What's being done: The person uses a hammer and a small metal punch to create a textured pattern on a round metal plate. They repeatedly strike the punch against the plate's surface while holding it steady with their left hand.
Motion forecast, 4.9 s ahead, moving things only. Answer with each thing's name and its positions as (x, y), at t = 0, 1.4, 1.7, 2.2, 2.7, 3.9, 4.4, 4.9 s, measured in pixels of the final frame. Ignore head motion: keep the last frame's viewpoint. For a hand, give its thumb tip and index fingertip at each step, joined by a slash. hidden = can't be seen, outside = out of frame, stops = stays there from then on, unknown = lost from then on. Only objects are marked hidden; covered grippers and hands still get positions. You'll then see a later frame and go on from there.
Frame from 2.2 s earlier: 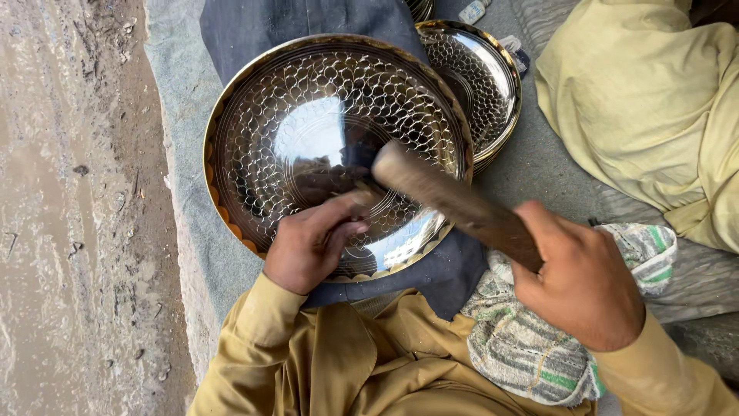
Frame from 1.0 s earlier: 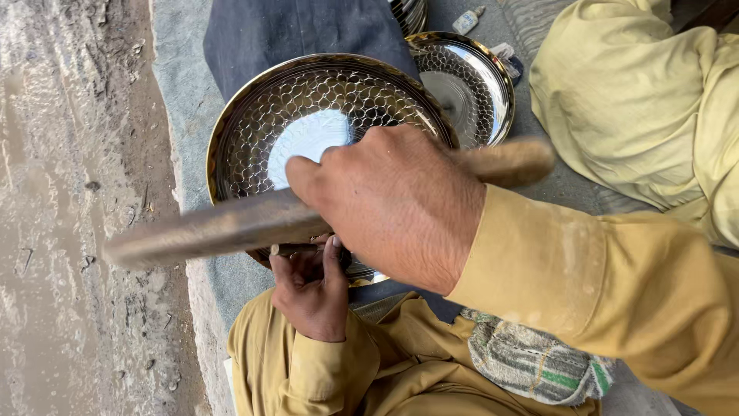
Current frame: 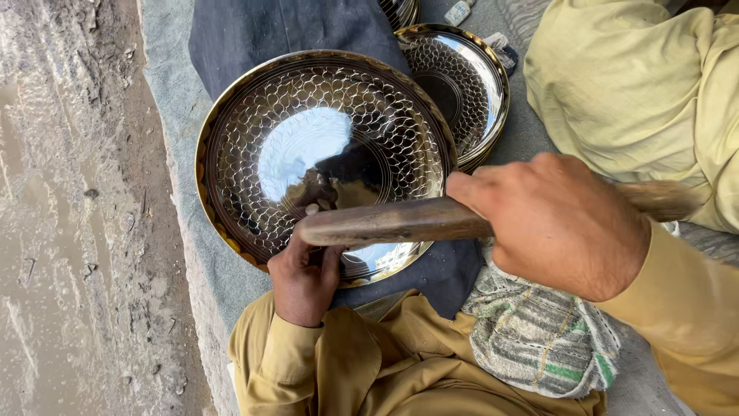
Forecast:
large round patterned metal plate: (327, 169) (327, 169) (327, 169) (344, 202) (340, 191) (329, 174) stops
light brown wooden mallet stick: (485, 215) (393, 180) (389, 179) (460, 200) (472, 186) (427, 190) (458, 234) (486, 225)
small metal punch: (314, 215) (314, 228) (281, 262) (233, 312) (297, 248) (328, 221) (376, 224) (323, 221)
left hand: (341, 238)/(330, 216) (340, 239)/(319, 229) (330, 248)/(305, 240) (272, 314)/(233, 291) (329, 262)/(302, 240) (349, 247)/(329, 218) (367, 251)/(377, 215) (352, 244)/(331, 213)
right hand: (503, 226)/(469, 197) (422, 182)/(404, 168) (353, 224)/(364, 213) (448, 240)/(466, 204) (447, 232)/(477, 206) (470, 212)/(438, 177) (486, 273)/(490, 242) (476, 272)/(498, 253)

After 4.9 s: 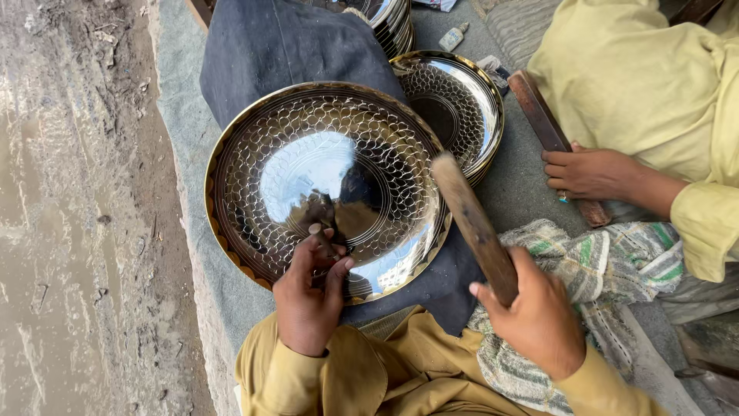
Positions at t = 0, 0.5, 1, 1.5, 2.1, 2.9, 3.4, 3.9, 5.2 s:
light brown wooden mallet stick: (483, 240) (456, 193) (437, 211) (496, 273) (477, 285) (480, 274) (436, 208) (415, 187) (485, 269)
small metal punch: (322, 239) (336, 234) (349, 228) (396, 256) (402, 260) (400, 257) (318, 254) (318, 250) (401, 244)
left hand: (351, 261)/(330, 232) (348, 258)/(322, 255) (361, 259)/(350, 229) (377, 278)/(397, 246) (374, 277)/(403, 251) (376, 275)/(402, 245) (348, 263)/(324, 253) (352, 259)/(325, 253) (381, 266)/(397, 237)
right hand: (474, 287)/(495, 267) (426, 198)/(411, 184) (486, 243)/(461, 208) (479, 316)/(492, 294) (479, 319)/(494, 305) (476, 304)/(493, 289) (467, 227)/(436, 186) (415, 194)/(391, 174) (502, 297)/(511, 276)

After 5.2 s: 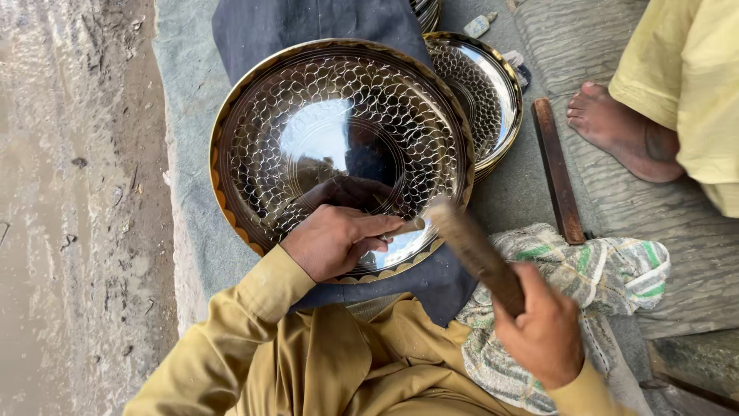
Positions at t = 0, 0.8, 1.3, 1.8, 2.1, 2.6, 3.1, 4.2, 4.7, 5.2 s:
light brown wooden mallet stick: (482, 263) (458, 187) (481, 153) (482, 206) (495, 243) (488, 258) (487, 193) (492, 259) (490, 224) (467, 191)
small metal punch: (404, 228) (329, 215) (332, 221) (372, 209) (410, 229) (414, 227) (333, 222) (407, 232) (389, 225) (351, 231)
left hand: (382, 248)/(402, 220) (357, 234)/(340, 214) (359, 230)/(339, 218) (378, 234)/(379, 199) (390, 245)/(420, 217) (372, 241)/(410, 217) (359, 232)/(345, 220) (384, 254)/(411, 225) (373, 243)/(389, 214) (352, 231)/(340, 224)
right hand: (495, 293)/(507, 273) (461, 194)/(436, 165) (464, 175)/(440, 147) (515, 240)/(511, 205) (502, 287)/(516, 260) (497, 299)/(507, 276) (475, 201)/(453, 168) (498, 299)/(518, 270) (497, 274)/(499, 238) (466, 194)/(428, 162)

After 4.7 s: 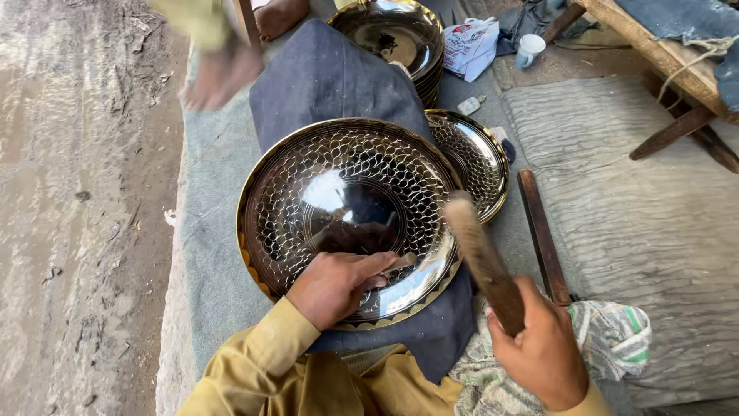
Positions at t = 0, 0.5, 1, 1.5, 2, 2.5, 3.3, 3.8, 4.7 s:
large round patterned metal plate: (352, 224) (352, 224) (352, 224) (352, 224) (352, 224) (352, 224) (362, 217) (365, 223) (365, 204)
light brown wooden mallet stick: (490, 273) (474, 241) (425, 216) (468, 242) (460, 237) (444, 212) (437, 220) (479, 222) (475, 285)
small metal punch: (397, 263) (361, 266) (325, 268) (360, 243) (353, 245) (306, 263) (232, 291) (336, 265) (386, 258)
left hand: (381, 280)/(398, 254) (361, 266)/(351, 258) (358, 266)/(343, 266) (372, 263)/(367, 226) (364, 262)/(364, 245) (350, 262)/(329, 254) (277, 289)/(238, 261) (355, 290)/(342, 257) (383, 280)/(389, 249)
right hand: (494, 321)/(498, 287) (473, 244)/(441, 211) (407, 218)/(399, 188) (502, 265)/(478, 219) (500, 270)/(491, 236) (382, 248)/(391, 229) (463, 252)/(470, 212) (462, 255)/(489, 240) (504, 317)/(502, 279)

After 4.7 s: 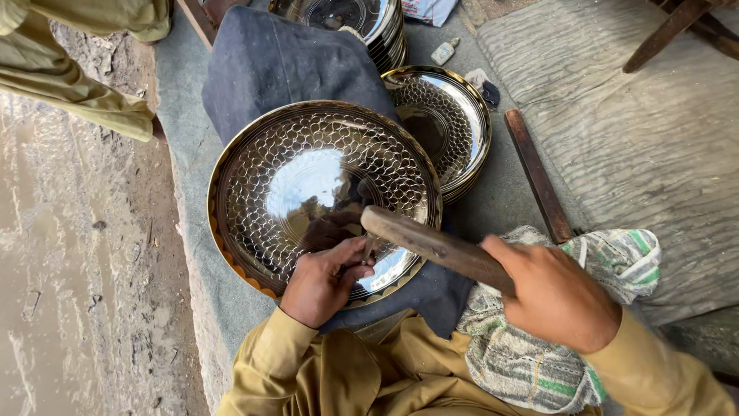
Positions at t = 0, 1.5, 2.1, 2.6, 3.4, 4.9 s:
light brown wooden mallet stick: (462, 257) (406, 194) (461, 252) (465, 267) (388, 199) (391, 176)
small metal punch: (368, 248) (323, 250) (375, 251) (348, 242) (322, 245) (320, 254)
left hand: (370, 271)/(370, 239) (351, 268)/(332, 254) (371, 273)/(378, 241) (357, 272)/(348, 233) (347, 268)/(324, 243) (347, 265)/(320, 255)
right hand: (497, 283)/(487, 245) (421, 193)/(396, 179) (489, 291)/(484, 253) (475, 309)/(490, 294) (421, 220)/(399, 192) (397, 196)/(377, 157)

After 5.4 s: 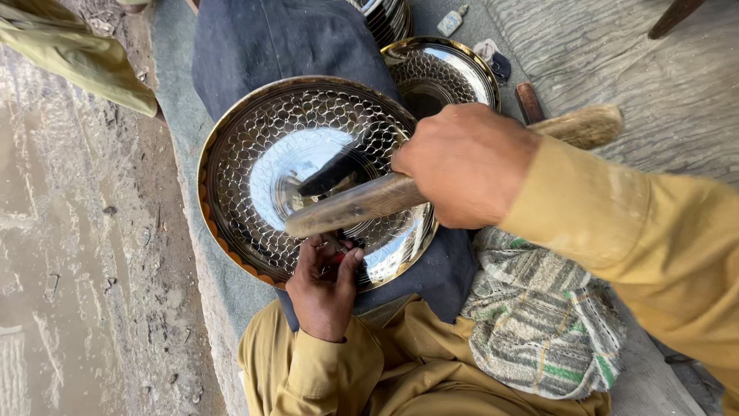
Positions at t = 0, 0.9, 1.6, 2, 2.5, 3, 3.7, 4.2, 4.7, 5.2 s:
large round patterned metal plate: (318, 185) (318, 185) (318, 185) (318, 185) (318, 185) (337, 250) (323, 206) (318, 198) stops
light brown wooden mallet stick: (450, 173) (448, 190) (364, 149) (443, 159) (446, 213) (469, 226) (437, 181) (375, 181) (364, 172) (396, 179)
small metal punch: (333, 242) (334, 229) (318, 244) (339, 236) (349, 231) (255, 326) (315, 254) (310, 250) (311, 257) (337, 234)
left hand: (355, 253)/(328, 232) (357, 252)/(334, 225) (352, 248)/(321, 243) (364, 249)/(342, 239) (361, 246)/(349, 218) (283, 317)/(248, 290) (342, 271)/(313, 242) (338, 264)/(310, 242) (339, 262)/(308, 254) (357, 259)/(336, 227)
right hand: (438, 189)/(414, 178) (471, 225)/(473, 191) (338, 161)/(337, 141) (435, 179)/(418, 171) (473, 241)/(463, 208) (453, 275)/(448, 224) (427, 227)/(449, 197) (398, 200)/(371, 181) (333, 179)/(328, 165) (452, 207)/(423, 183)

